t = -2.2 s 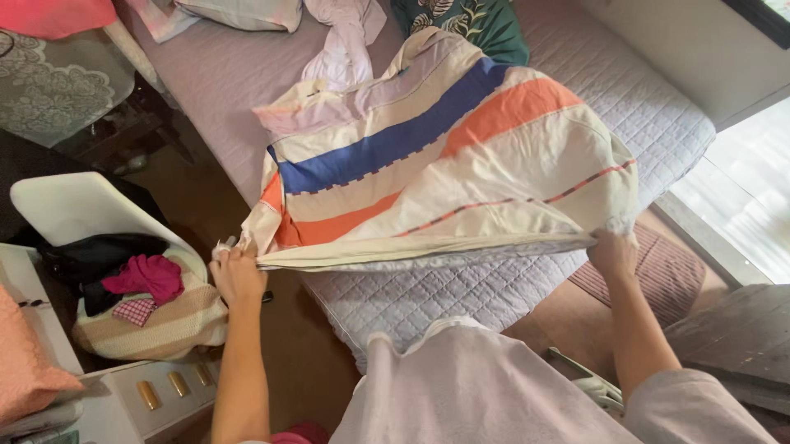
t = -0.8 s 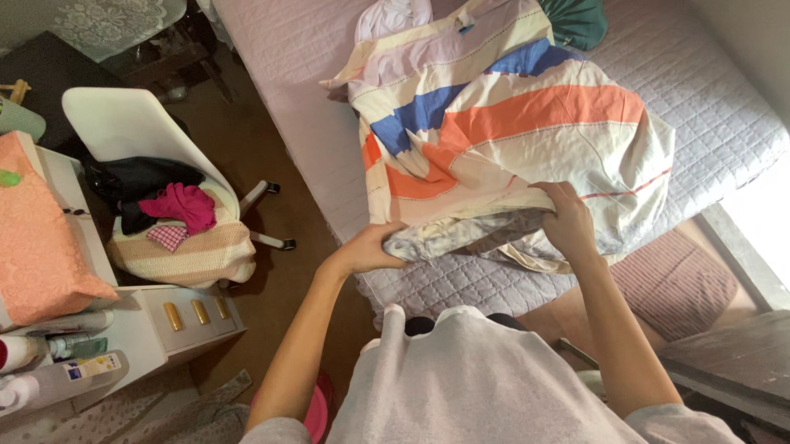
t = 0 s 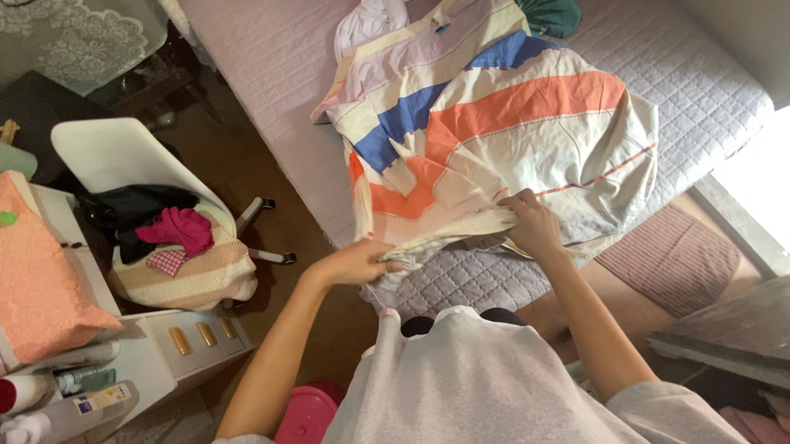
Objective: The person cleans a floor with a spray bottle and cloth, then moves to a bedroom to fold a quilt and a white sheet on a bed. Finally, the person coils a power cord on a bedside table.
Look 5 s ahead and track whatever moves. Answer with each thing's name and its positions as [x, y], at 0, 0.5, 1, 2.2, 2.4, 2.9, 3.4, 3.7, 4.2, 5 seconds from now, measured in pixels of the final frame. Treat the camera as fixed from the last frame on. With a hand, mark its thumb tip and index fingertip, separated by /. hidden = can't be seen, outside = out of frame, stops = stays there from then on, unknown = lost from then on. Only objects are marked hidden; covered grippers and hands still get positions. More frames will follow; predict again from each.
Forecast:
cream quilt with orange and blue stripes: [488, 138] [457, 143] [467, 120] [477, 150] [487, 148] [507, 122] [443, 126] [432, 134] [426, 148] [434, 150]
left hand: [399, 269]/[395, 264] [179, 185]/[167, 186] [415, 205]/[414, 188] [207, 197]/[207, 184] [218, 201]/[217, 191] [397, 272]/[402, 245] [440, 247]/[449, 237] [435, 246]/[455, 232] [473, 265]/[499, 249] [421, 258]/[423, 241]
right hand: [512, 222]/[499, 206] [523, 227]/[521, 213] [476, 225]/[470, 207] [685, 188]/[660, 163] [727, 207]/[727, 174] [701, 127]/[688, 101] [453, 191]/[456, 207] [432, 202]/[419, 212] [426, 206]/[404, 209] [506, 270]/[501, 267]

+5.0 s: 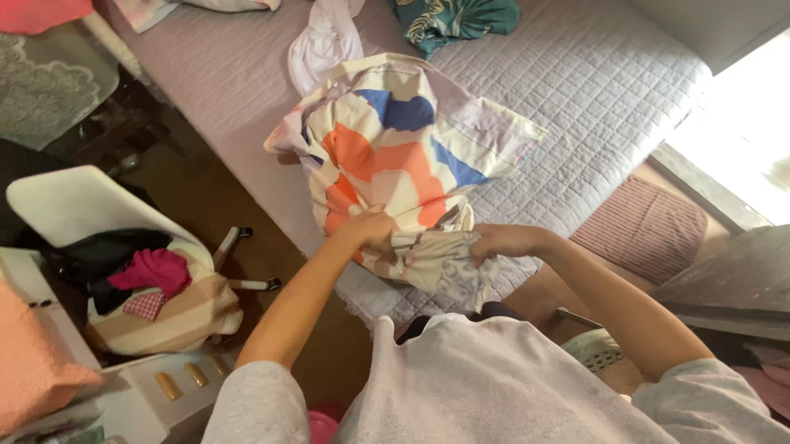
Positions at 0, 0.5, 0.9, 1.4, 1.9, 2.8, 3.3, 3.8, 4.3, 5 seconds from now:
cream quilt with orange and blue stripes: [389, 160] [429, 119] [393, 3] [388, 125] [413, 137] [453, 128] [449, 126] [448, 129] [442, 119] [442, 121]
left hand: [393, 267]/[393, 250] [320, 58]/[319, 48] [266, 59]/[213, 25] [407, 245]/[409, 208] [435, 209]/[442, 202] [397, 148]/[398, 145] [391, 113]/[376, 104] [398, 104]/[383, 100] [326, 154]/[333, 156] [332, 110]/[327, 117]
right hand: [472, 267]/[468, 265] [549, 108]/[555, 102] [512, 110]/[513, 107] [445, 247]/[453, 246] [581, 204]/[589, 210] [498, 184]/[493, 183] [486, 179]/[479, 175] [481, 185]/[475, 181] [477, 182]/[472, 179] [532, 153]/[531, 138]

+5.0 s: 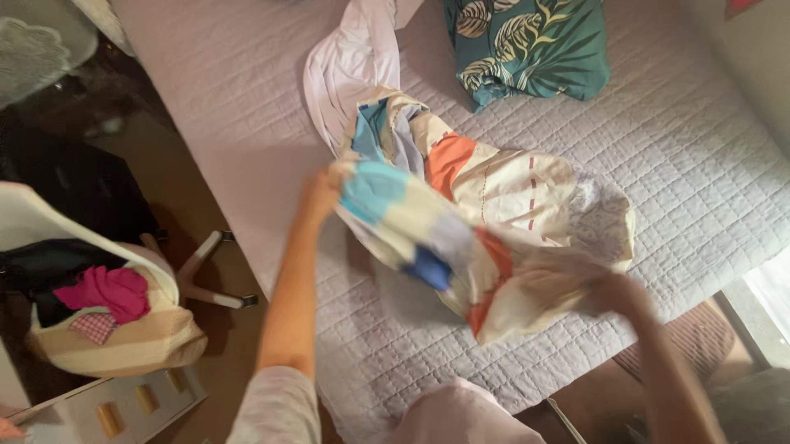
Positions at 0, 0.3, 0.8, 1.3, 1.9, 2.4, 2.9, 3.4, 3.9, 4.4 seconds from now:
cream quilt with orange and blue stripes: [475, 222] [471, 149] [479, 214] [457, 212] [461, 200] [488, 236] [470, 312] [500, 388] [481, 409] [475, 367]
left hand: [341, 174]/[334, 176] [135, 143]/[154, 149] [267, 264]/[271, 277] [293, 284]/[295, 290] [312, 287]/[313, 287] [216, 283]/[215, 287] [249, 278]/[232, 251] outside/[552, 417] [406, 422]/[414, 407] [312, 335]/[314, 322]
right hand: [576, 293]/[579, 266] [730, 296]/[745, 270] [717, 327]/[707, 302] [666, 340]/[659, 305] [583, 339]/[569, 323] [751, 385]/[743, 379] [666, 421]/[653, 413] outside/[566, 428] outside outside/[655, 429]

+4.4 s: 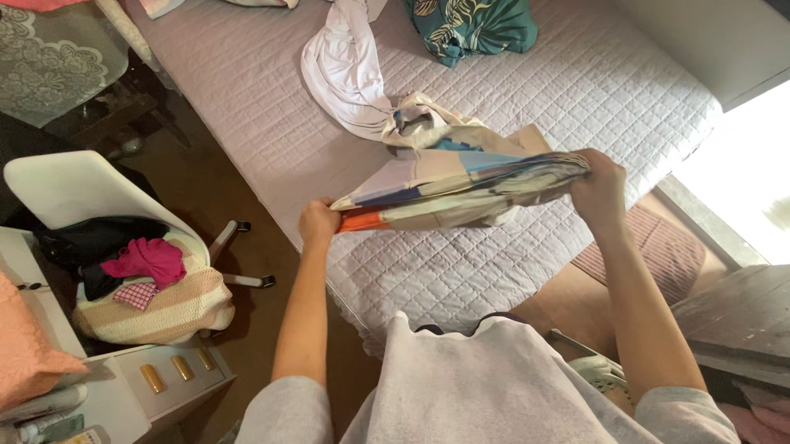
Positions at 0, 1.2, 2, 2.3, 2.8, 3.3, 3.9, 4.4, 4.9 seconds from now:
cream quilt with orange and blue stripes: [457, 179] outside [437, 192] [430, 160] [465, 142] [438, 200] [435, 150] [429, 138] [427, 144]
left hand: [335, 209]/[335, 202] outside [343, 295]/[351, 284] [318, 190]/[323, 183] [329, 267]/[341, 258] [342, 296]/[351, 298] [342, 129]/[349, 132] [391, 169]/[372, 152] [381, 175]/[376, 186]
right hand: [577, 170]/[569, 154] outside [530, 272]/[517, 261] [535, 160]/[531, 162] [577, 244]/[568, 224] [540, 290]/[529, 286] [523, 133]/[521, 131] [452, 161]/[452, 140] [480, 183]/[495, 186]

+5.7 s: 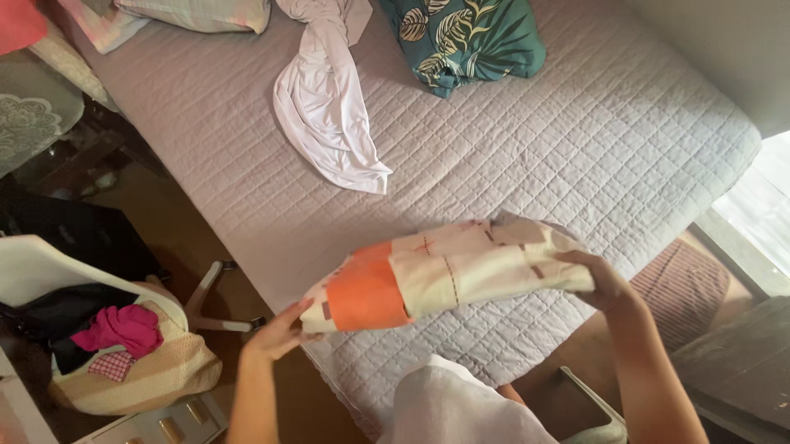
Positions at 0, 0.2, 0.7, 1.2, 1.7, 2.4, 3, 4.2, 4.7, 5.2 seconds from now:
cream quilt with orange and blue stripes: [444, 274] [428, 274] [417, 229] [427, 264] [440, 272] [438, 272] [413, 338] [322, 297] [441, 289] [429, 275]
left hand: [308, 300]/[326, 301] [296, 282]/[307, 286] [318, 177]/[320, 182] [318, 268]/[326, 262] [356, 291]/[349, 293] [384, 276]/[344, 274] [318, 393]/[324, 385] [169, 348]/[184, 336] [300, 255]/[303, 244] [261, 172]/[266, 166]
right hand: [559, 253]/[543, 248] [556, 246]/[547, 226] [497, 163]/[489, 166] [515, 251]/[513, 255] [507, 266]/[531, 262] [486, 266]/[524, 242] [477, 327]/[472, 324] [380, 318]/[380, 306] [463, 318]/[482, 320] [323, 206]/[328, 199]

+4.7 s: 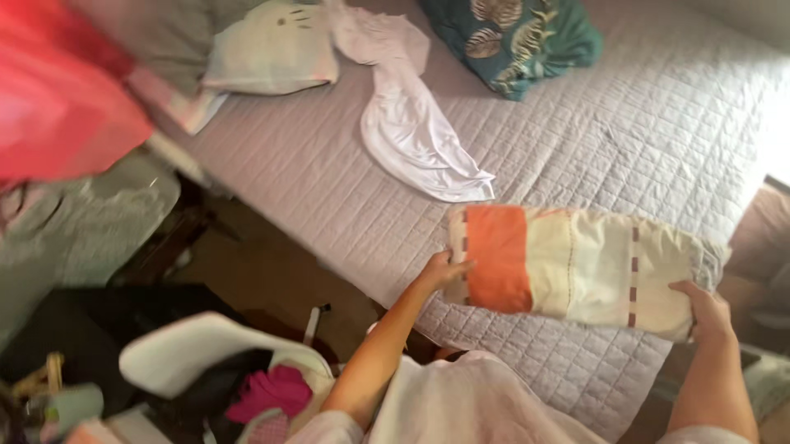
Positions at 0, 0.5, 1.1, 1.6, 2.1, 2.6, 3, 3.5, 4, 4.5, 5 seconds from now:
cream quilt with orange and blue stripes: [580, 269] [560, 259] stops
white sheet: [407, 117] [407, 117] [404, 107] [378, 91] [542, 84] [465, 166] [446, 47] [389, 166] [201, 122] [364, 193] [435, 207]
left hand: [473, 263]/[459, 255] [387, 201]/[383, 196] [348, 187]/[350, 186] [396, 144]/[399, 136] [386, 53]/[387, 34] [344, 206]/[345, 200] [339, 135]/[348, 123] [314, 148]/[313, 145] [303, 167]/[309, 172] [271, 119]/[305, 117] [300, 142]/[341, 148]
right hand: [671, 277]/[677, 277] [457, 218]/[456, 211] [400, 177]/[406, 173] [422, 188]/[404, 170] outside [656, 186]/[635, 191] [715, 53]/[710, 54] [461, 135]/[446, 144] [414, 187]/[417, 192] [514, 146]/[510, 153] [671, 117]/[641, 117]

